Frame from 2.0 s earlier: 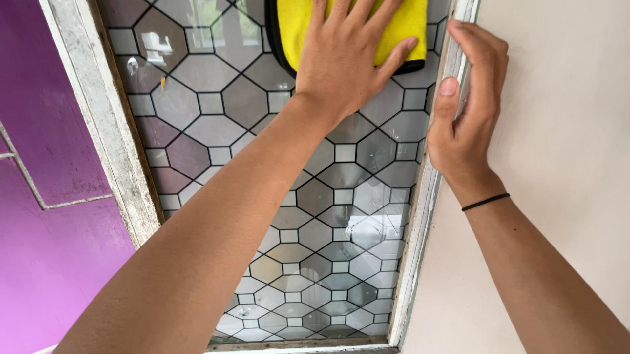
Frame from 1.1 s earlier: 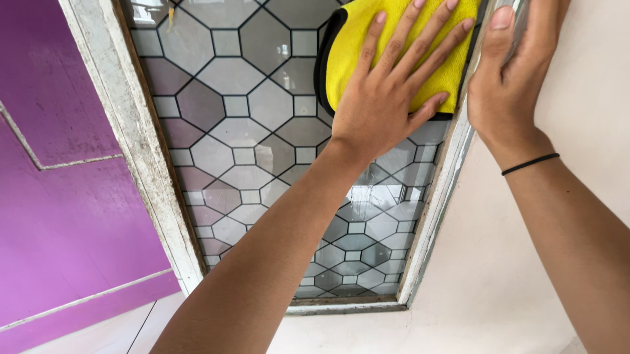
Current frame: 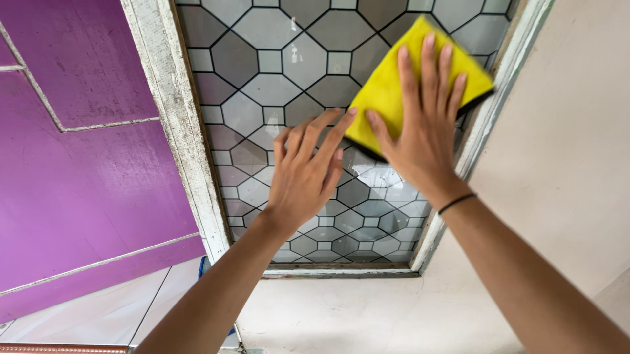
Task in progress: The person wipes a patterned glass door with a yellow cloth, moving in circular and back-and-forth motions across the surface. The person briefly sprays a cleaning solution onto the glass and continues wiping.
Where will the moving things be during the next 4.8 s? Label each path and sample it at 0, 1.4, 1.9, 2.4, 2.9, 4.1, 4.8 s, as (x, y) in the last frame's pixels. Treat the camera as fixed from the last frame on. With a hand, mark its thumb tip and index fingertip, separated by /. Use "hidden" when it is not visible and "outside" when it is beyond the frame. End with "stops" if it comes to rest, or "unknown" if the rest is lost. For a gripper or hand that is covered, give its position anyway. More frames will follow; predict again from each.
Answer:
yellow cloth with black trim: (418, 88) (320, 115) (296, 116) (279, 193) (318, 230) (335, 236) (329, 226)
left hand: (338, 153)/(351, 115) (221, 204)/(219, 169) (221, 246)/(218, 214) (230, 276)/(226, 246) (243, 283)/(237, 254) (240, 279)/(234, 250) (262, 259)/(256, 227)
right hand: (368, 111)/(406, 49) (285, 143)/(273, 83) (265, 140)/(264, 79) (250, 227)/(245, 181) (296, 261)/(289, 222) (308, 267)/(308, 228) (303, 255)/(295, 218)

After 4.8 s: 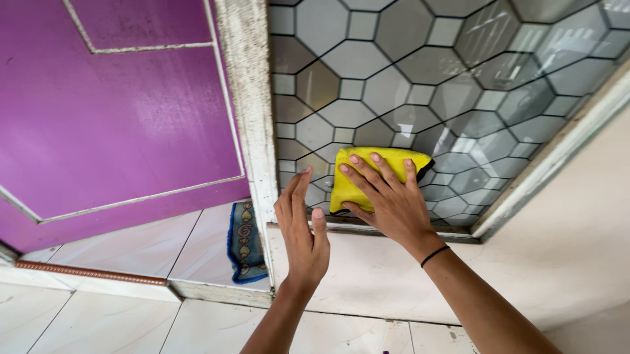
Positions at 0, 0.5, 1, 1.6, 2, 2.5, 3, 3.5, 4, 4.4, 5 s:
yellow cloth with black trim: (379, 179) (475, 99) outside (535, 98) (516, 108) (516, 103) (482, 143) (456, 179) (416, 189) (354, 178) (412, 180)
left hand: (318, 206)/(309, 171) (375, 184)/(367, 143) (424, 175)/(415, 128) (551, 164)/(548, 101) (559, 140)/(592, 80) (573, 126)/(608, 66) (532, 178)/(562, 123) (501, 206)/(522, 163) (453, 219)/(469, 177) (393, 205)/(396, 163) (454, 203)/(463, 162)
right hand: (345, 206)/(344, 166) (409, 144)/(438, 78) outside (458, 108)/(555, 60) (548, 179)/(563, 147) outside outside (626, 204)/(619, 189) (612, 205)/(602, 192) (598, 207)/(593, 194) (594, 203)/(583, 192)

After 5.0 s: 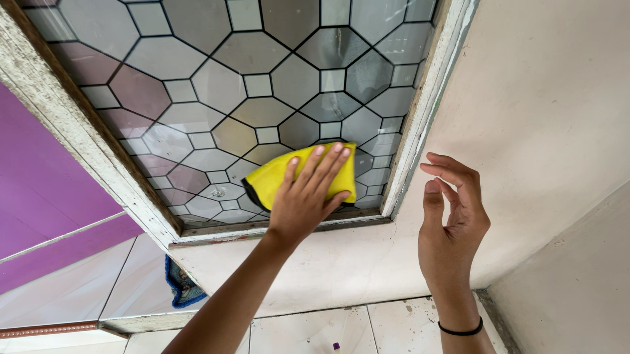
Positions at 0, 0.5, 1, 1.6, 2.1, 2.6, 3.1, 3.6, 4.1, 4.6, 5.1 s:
yellow cloth with black trim: (303, 179) (340, 183) (261, 185) (233, 182) (206, 93) (220, 151) (224, 173) (212, 131) (176, 81) (155, 29) outside
left hand: (349, 194)/(345, 153) (378, 202)/(389, 165) (305, 197)/(302, 161) (205, 220)/(187, 187) (174, 237)/(152, 208) (164, 233)/(142, 202) (169, 237)/(145, 204) (163, 220)/(135, 184) (150, 180)/(118, 140) (144, 139)/(111, 92) (83, 76)/(47, 12)
right hand: (431, 179)/(422, 170) (395, 180)/(390, 171) (293, 223)/(294, 198) (220, 221)/(206, 181) (179, 154)/(153, 87) (195, 200)/(178, 151) (206, 216)/(184, 174) (188, 175)/(162, 125) (149, 136)/(111, 76) (123, 89)/(85, 15) outside

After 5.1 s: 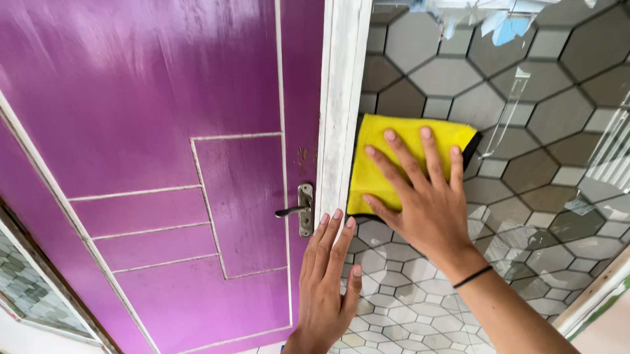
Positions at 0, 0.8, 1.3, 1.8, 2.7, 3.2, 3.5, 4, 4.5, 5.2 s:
yellow cloth with black trim: (408, 164) (474, 3) outside outside outside outside outside (602, 33) (626, 34) outside
left hand: (357, 263)/(349, 222) (397, 38)/outside outside outside outside outside outside outside unknown
right hand: (365, 198)/(371, 150) (410, 55)/outside outside outside (545, 55)/(563, 18) outside outside outside outside outside

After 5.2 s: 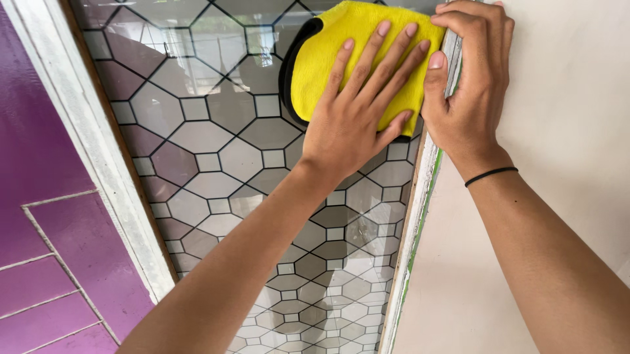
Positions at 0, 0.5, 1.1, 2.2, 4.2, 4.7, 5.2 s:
yellow cloth with black trim: (359, 71) (355, 32) (345, 94) (336, 57) hidden (136, 85) (140, 109)
left hand: (411, 109)/(424, 42) (419, 44)/(395, 6) (397, 131)/(398, 68) (78, 90)/(27, 45) (71, 112)/(41, 69) (94, 115)/(59, 72) (87, 118)/(64, 77)
right hand: (435, 45)/(436, 28) (437, 60)/(432, 30) (440, 69)/(443, 35) (293, 78)/(317, 15) unknown

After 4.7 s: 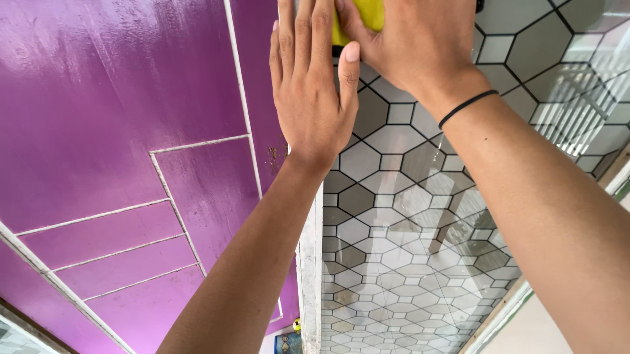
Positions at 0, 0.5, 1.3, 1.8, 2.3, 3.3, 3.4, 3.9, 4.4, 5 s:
yellow cloth with black trim: (379, 15) (390, 41) (398, 152) (415, 114) (436, 65) (446, 125) (448, 137) (442, 200) (532, 116) (533, 167)
left hand: (353, 43)/outside (359, 43)/outside (372, 38)/(345, 15) (377, 41)/(348, 5) (381, 48)/(350, 17) unknown
right hand: (346, 3)/(376, 2) (357, 67)/(368, 17) (354, 192)/(349, 143) unknown

